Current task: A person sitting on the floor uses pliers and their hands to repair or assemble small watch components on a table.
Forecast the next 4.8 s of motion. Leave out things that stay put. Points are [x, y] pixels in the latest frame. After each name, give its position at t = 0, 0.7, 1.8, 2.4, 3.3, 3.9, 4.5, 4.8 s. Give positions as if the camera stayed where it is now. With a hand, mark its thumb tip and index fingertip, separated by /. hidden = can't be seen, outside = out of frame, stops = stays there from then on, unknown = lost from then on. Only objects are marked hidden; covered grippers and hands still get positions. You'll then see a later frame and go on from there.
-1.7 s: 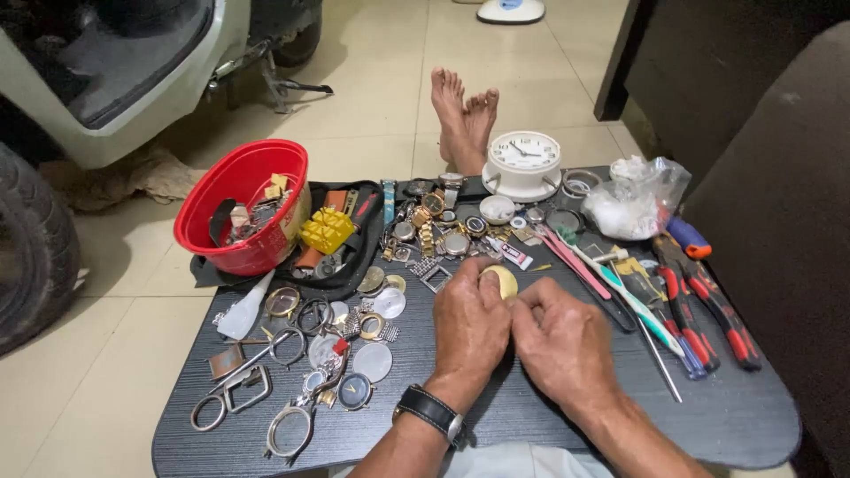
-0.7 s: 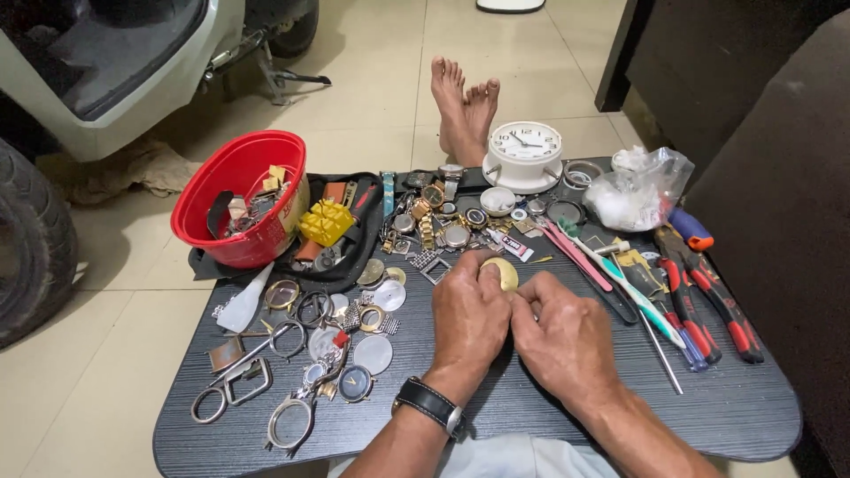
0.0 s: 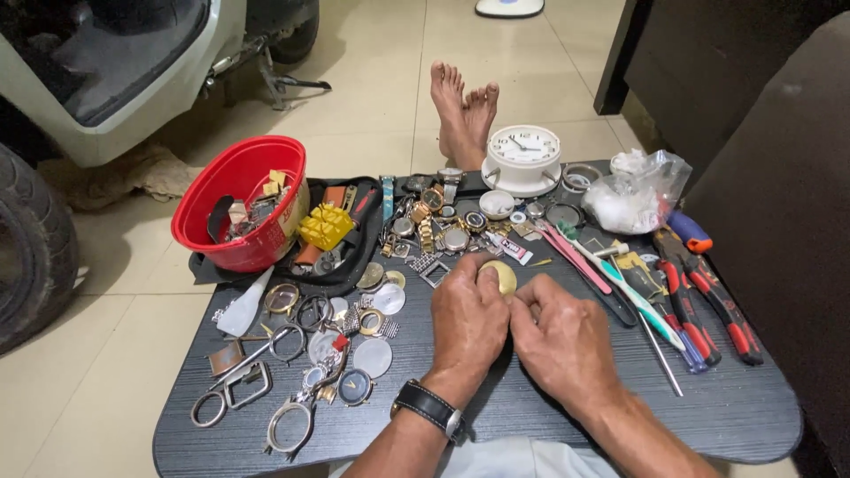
left hand: [488, 275]/[493, 263] [487, 277]/[493, 264] [478, 269]/[490, 254] [492, 276]/[499, 261] [489, 275]/[495, 259] [489, 273]/[497, 255] [484, 279]/[480, 245] [487, 275]/[482, 253]
right hand: [516, 305]/[519, 315] [517, 301]/[519, 315] [521, 288]/[523, 300] [515, 289]/[518, 300] [521, 284]/[523, 291] [512, 288]/[513, 283] [538, 282]/[542, 252] [517, 298]/[517, 298]

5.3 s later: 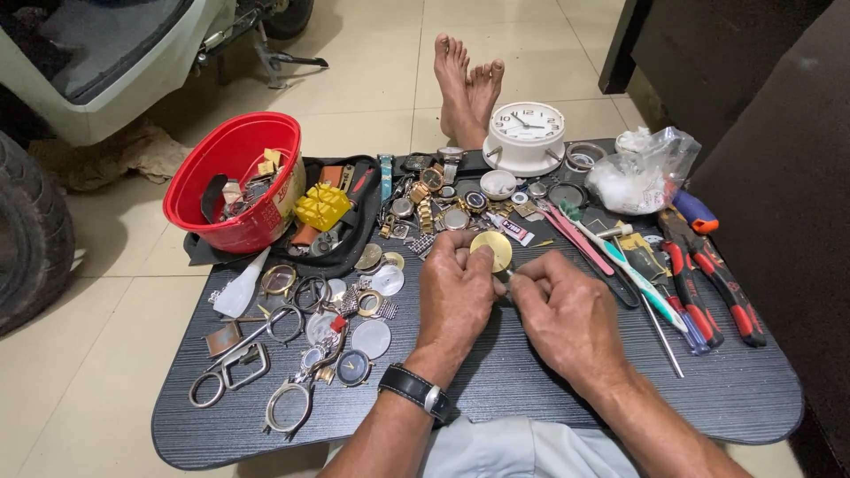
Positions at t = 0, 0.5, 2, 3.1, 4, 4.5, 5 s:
round gold watch dial: [491, 251] [502, 255] [494, 257] [495, 255] [501, 258] [494, 256] [511, 271]
left hand: [480, 253]/[477, 240] [491, 256]/[500, 234] [494, 264]/[496, 236] [494, 258]/[498, 235] [497, 262]/[499, 243] [497, 264]/[491, 237] [503, 259]/[506, 253]
right hand: [518, 284]/[518, 287] [524, 274]/[523, 271] [526, 269]/[526, 274] [519, 275]/[519, 276] [516, 272]/[520, 275] [534, 265]/[528, 262] [528, 263]/[524, 253]

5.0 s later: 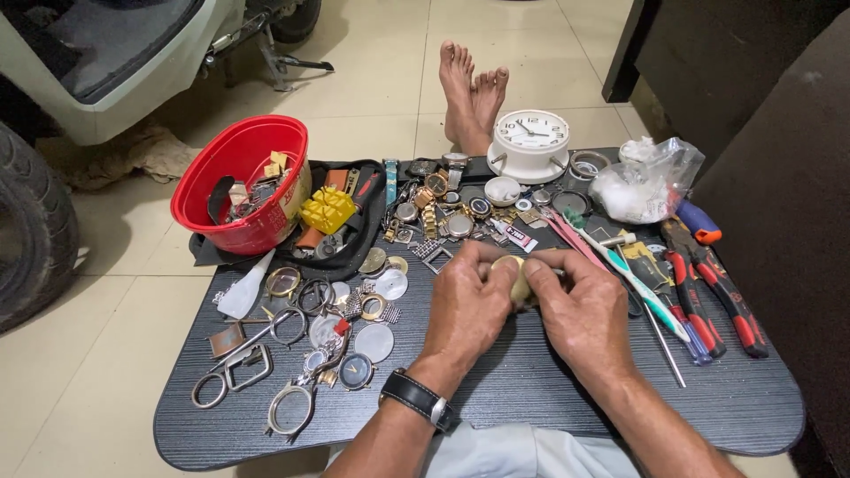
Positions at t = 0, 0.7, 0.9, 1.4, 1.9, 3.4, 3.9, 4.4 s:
round gold watch dial: [513, 278] [469, 253] [484, 254] [489, 261] [412, 242] [392, 245] stops
rectangular watch case with steel band: [437, 258] [437, 258] [437, 258] [437, 258] [437, 258] [383, 258] [375, 254] [375, 254]
left hand: [505, 266]/[508, 260] [455, 255]/[461, 230] [468, 264]/[472, 233] [480, 275]/[485, 244] [401, 241]/[406, 217] [352, 237]/[344, 226] [459, 232]/[451, 219] [440, 233]/[431, 220]
right hand: [530, 270]/[526, 260] [544, 264]/[539, 255] [507, 274]/[501, 262] [502, 273]/[498, 271] [563, 258]/[562, 251] [561, 263]/[556, 255] [552, 270]/[563, 262] [528, 240]/[532, 235]

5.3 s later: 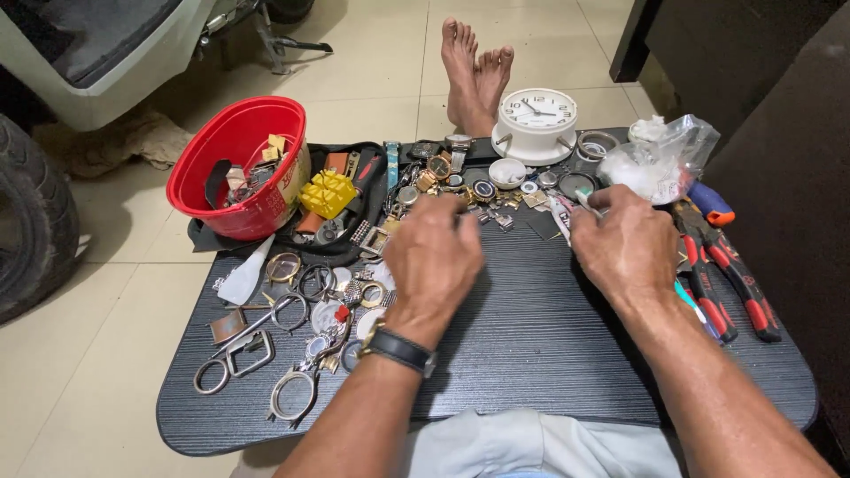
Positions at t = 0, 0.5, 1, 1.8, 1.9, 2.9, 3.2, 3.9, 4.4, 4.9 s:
left hand: [463, 216]/[461, 206] [503, 226]/[501, 220] [455, 207]/[449, 193] [462, 188]/[458, 184] [458, 188]/[456, 182] [414, 235]/[399, 224] [459, 229]/[446, 213] [469, 246]/[456, 239] [488, 239]/[489, 237] [462, 234]/[462, 234]
right hand: [581, 215]/[589, 205] [529, 232]/[522, 205] [518, 230]/[519, 239] [526, 234]/[525, 242] [539, 230]/[533, 239] [524, 251]/[522, 253] [524, 243]/[525, 238] [524, 248]/[521, 221] [503, 252]/[499, 219] [488, 237]/[492, 232]

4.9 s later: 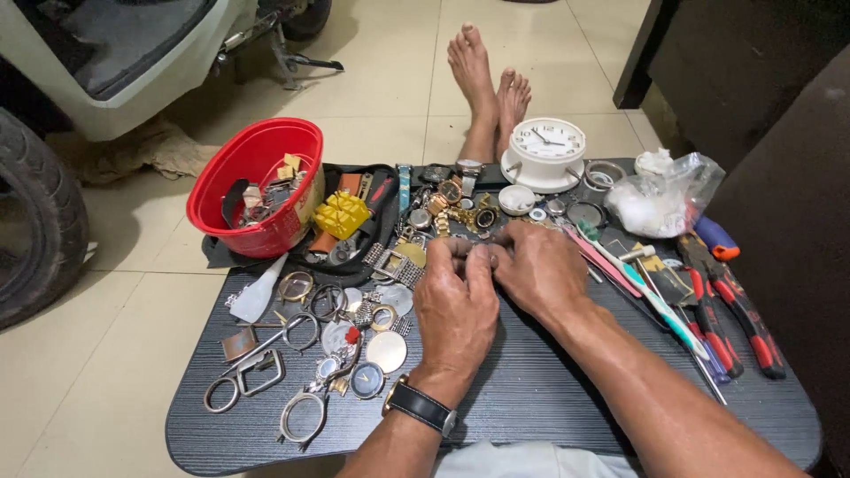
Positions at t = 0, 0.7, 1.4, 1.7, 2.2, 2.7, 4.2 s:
small silver metal watch part: hidden [492, 268] [504, 267] [510, 266] [508, 260] [508, 258] [514, 253]
left hand: [472, 250]/[471, 249] [462, 254]/[467, 240] [482, 259]/[490, 247] [490, 265]/[503, 257] [500, 272]/[505, 258] [492, 260]/[504, 263] [492, 257]/[500, 264]
right hand: [495, 251]/[498, 246] [503, 269]/[505, 253] [501, 276]/[509, 266] [520, 268]/[520, 242] [522, 266]/[521, 243] [514, 270]/[515, 255] [516, 255]/[510, 263]

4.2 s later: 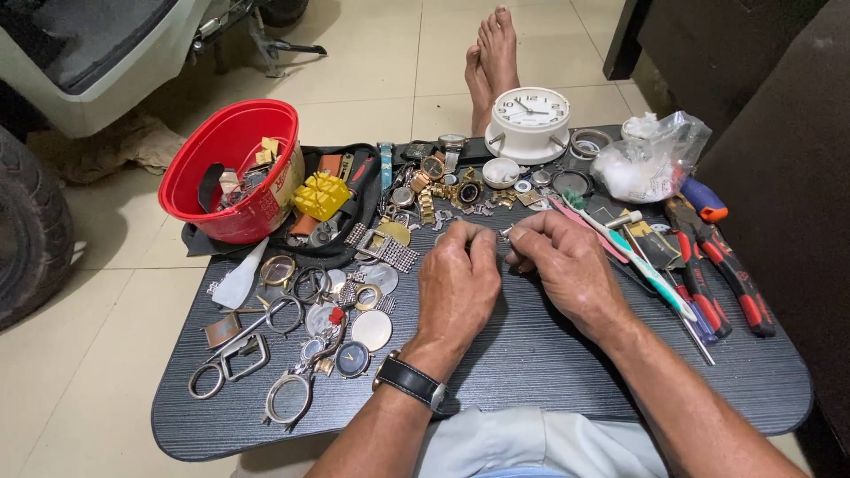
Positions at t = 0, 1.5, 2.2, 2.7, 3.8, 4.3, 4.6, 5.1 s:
left hand: [483, 238]/[492, 245] [483, 237]/[493, 246] [479, 237]/[491, 245] [486, 234]/[500, 242] [495, 237]/[507, 239] [492, 237]/[501, 230] [485, 235]/[499, 233] [467, 233]/[482, 232]
right hand: [508, 236]/[503, 244] [510, 237]/[505, 247] [510, 238]/[506, 248] [511, 234]/[505, 246] [522, 232]/[515, 246] [505, 248]/[501, 259] [512, 245]/[501, 256] [524, 242]/[519, 231]

